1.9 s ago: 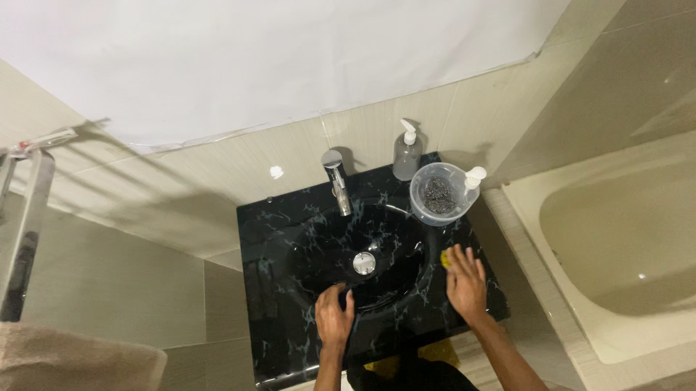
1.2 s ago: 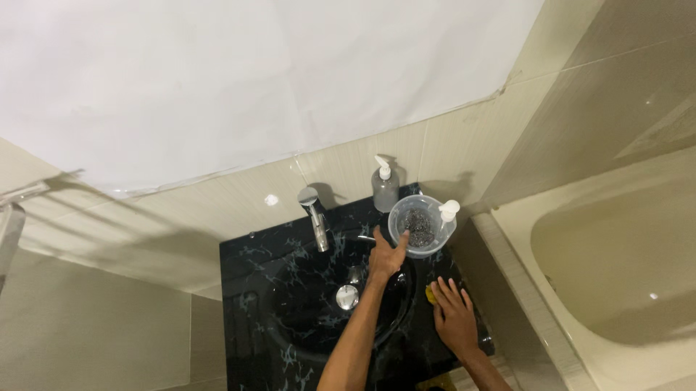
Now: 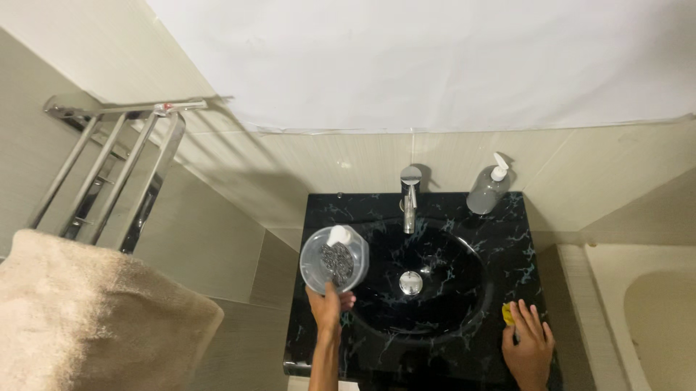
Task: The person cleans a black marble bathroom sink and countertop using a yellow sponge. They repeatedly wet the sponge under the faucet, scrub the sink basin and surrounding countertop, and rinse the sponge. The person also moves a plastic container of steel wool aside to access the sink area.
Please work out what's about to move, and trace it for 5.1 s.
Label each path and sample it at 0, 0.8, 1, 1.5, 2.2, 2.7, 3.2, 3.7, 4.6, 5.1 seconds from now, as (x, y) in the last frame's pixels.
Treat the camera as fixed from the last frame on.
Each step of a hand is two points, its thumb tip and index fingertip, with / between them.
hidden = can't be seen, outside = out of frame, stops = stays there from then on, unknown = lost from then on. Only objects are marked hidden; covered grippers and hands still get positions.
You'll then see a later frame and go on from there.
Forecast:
clear plastic container of steel wool: (334, 261) (316, 214) (316, 215) (324, 213) stops
yellow sponge: (509, 314) (510, 317) (509, 318) (508, 317) (468, 298) (425, 246) hidden hidden (423, 235) (445, 238)
left hand: (329, 281)/(318, 277) (324, 230)/(297, 232) (326, 232)/(300, 234) (324, 245)/(305, 244) (424, 201)/(425, 179) (408, 232)/(420, 232) (397, 227)/(419, 227) (416, 222)/(418, 216) (401, 224)/(412, 224) (433, 226)/(444, 222)
right hand: (511, 325)/(515, 304) (508, 330)/(516, 308) (509, 331)/(516, 309) (508, 328)/(516, 307) (468, 296)/(466, 285) (428, 228)/(420, 232) (402, 230)/(410, 230) (427, 223)/(414, 221) (429, 224)/(416, 226) (459, 224)/(443, 231)

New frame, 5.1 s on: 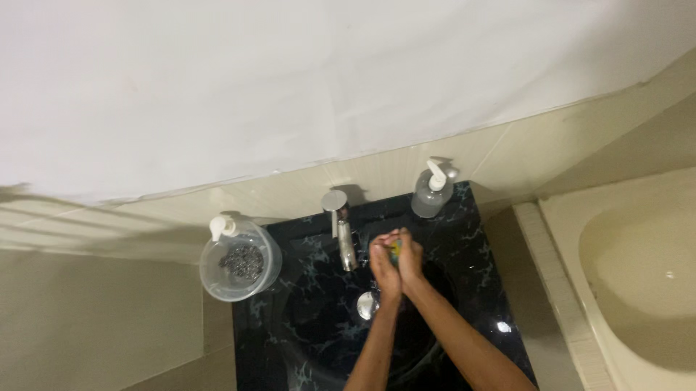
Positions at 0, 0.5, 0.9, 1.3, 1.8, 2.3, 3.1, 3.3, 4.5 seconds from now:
yellow sponge: (394, 251) (430, 249) (459, 248) (439, 259) (394, 324) (392, 312) (390, 292) (393, 294) (394, 305)
left hand: (377, 243)/(389, 234) (460, 258)/(452, 228) (474, 303)/(456, 263) (443, 345)/(427, 312) (380, 339)/(366, 315) (369, 335)/(345, 307) (384, 319)/(374, 289) (385, 314)/(374, 288) (365, 317)/(355, 296)
right hand: (405, 230)/(391, 241) (462, 237)/(470, 217) (457, 251)/(458, 226) (437, 262)/(439, 235) (393, 327)/(389, 305) (395, 307)/(386, 285) (397, 301)/(393, 286) (397, 301)/(394, 289) (401, 318)/(394, 293)

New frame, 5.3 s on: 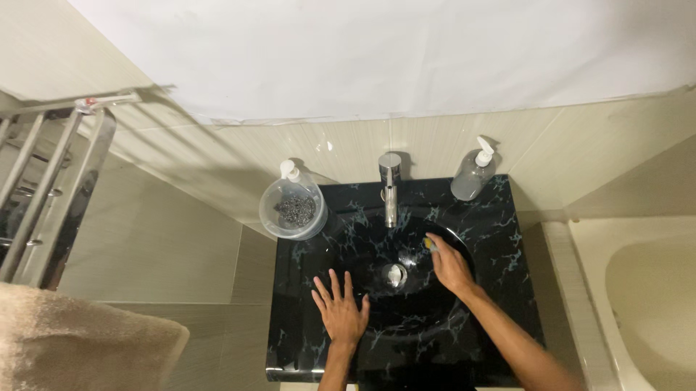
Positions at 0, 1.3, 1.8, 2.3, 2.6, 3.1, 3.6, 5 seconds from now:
yellow sponge: (430, 243) (500, 191) (479, 208) (472, 222) (436, 234) (440, 234) (445, 234) (456, 282)
left hand: (365, 296)/(345, 272) (392, 210)/(396, 211) (374, 217)/(383, 217) (376, 240)/(379, 259) (381, 238)/(389, 247) (379, 218)/(388, 216) (403, 233)/(400, 210) (437, 284)/(439, 277)
right hand: (435, 252)/(430, 234) (503, 195)/(516, 178) (484, 215)/(498, 194) (478, 232)/(476, 220) (441, 238)/(444, 232) (389, 208)/(392, 208) (459, 238)/(444, 220) (455, 286)/(451, 268)

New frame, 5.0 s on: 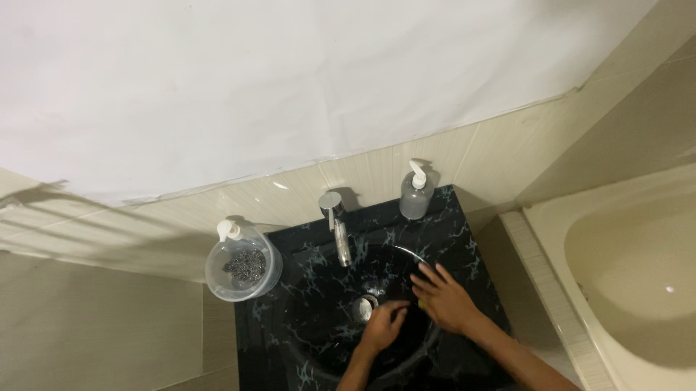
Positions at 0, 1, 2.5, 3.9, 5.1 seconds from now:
yellow sponge: (422, 303) (424, 323) (500, 319) (477, 306) (483, 340)
left hand: (404, 310)/(406, 301) (377, 358)/(370, 359) (366, 366)/(363, 362) (421, 352)/(408, 328) (423, 356)/(410, 333)
right hand: (421, 308)/(414, 289) (418, 330)/(418, 313) (504, 312)/(507, 310) (478, 319)/(483, 303) (499, 354)/(492, 336)

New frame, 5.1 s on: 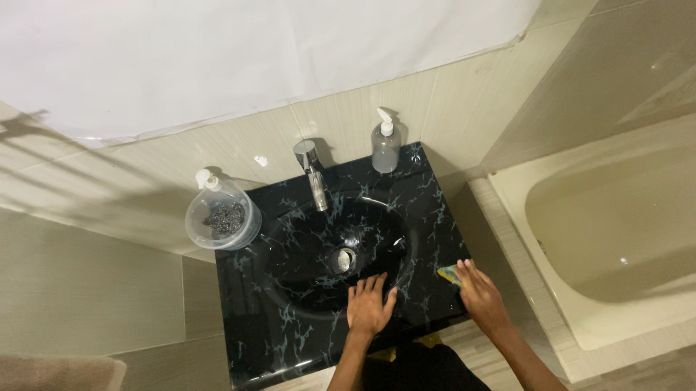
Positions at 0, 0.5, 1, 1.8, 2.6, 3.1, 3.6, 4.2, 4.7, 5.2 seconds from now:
yellow sponge: (450, 274) (446, 270) (418, 287) (335, 219) (337, 197) (338, 181) (334, 235) (333, 199) (366, 204) (401, 209)
left hand: (394, 288)/(383, 271) (396, 291)/(383, 271) (402, 297)/(382, 275) (324, 234)/(323, 231) (321, 202)/(334, 197) (320, 201)/(328, 199) (315, 208)/(322, 204) (318, 210)/(320, 206) (315, 202)/(330, 200) (395, 245)/(393, 224)
right hand: (464, 286)/(458, 269) (451, 284)/(447, 264) (427, 300)/(416, 281) (340, 210)/(332, 207) (328, 207)/(324, 213) (342, 182)/(337, 175) (321, 207)/(317, 210) (336, 203)/(330, 196) (323, 195)/(321, 203) (396, 244)/(392, 240)

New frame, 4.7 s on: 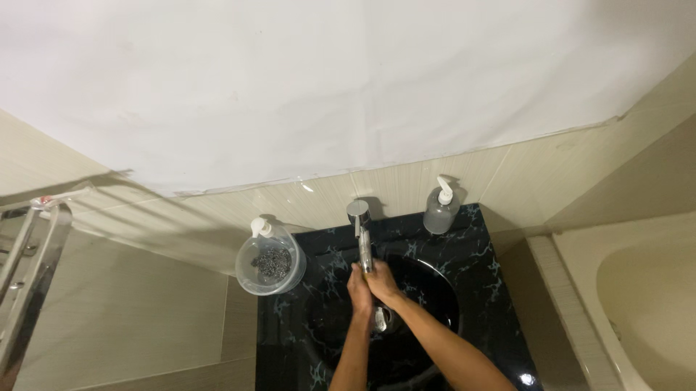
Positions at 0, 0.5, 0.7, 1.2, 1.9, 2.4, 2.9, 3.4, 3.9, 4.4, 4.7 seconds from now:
yellow sponge: (408, 276) (446, 287) (462, 292) (424, 378) (472, 331) (367, 360) (360, 356) outside outside (370, 325) (366, 278)
left hand: (354, 264)/(369, 262) (436, 328)/(436, 303) (415, 359)/(412, 339) (406, 363)/(395, 370) (352, 388)/(352, 369) (300, 385)/(287, 378) (272, 390)/(271, 381) outside outside (296, 390)/(274, 368) (325, 351)/(307, 330)
right hand: (363, 260)/(360, 266) (438, 324)/(433, 318) (463, 293)/(459, 285) (430, 377)/(424, 366) (471, 341)/(470, 329) (367, 366)/(363, 355) (364, 358)/(361, 354) outside outside (369, 327)/(369, 321) (371, 275)/(367, 268)

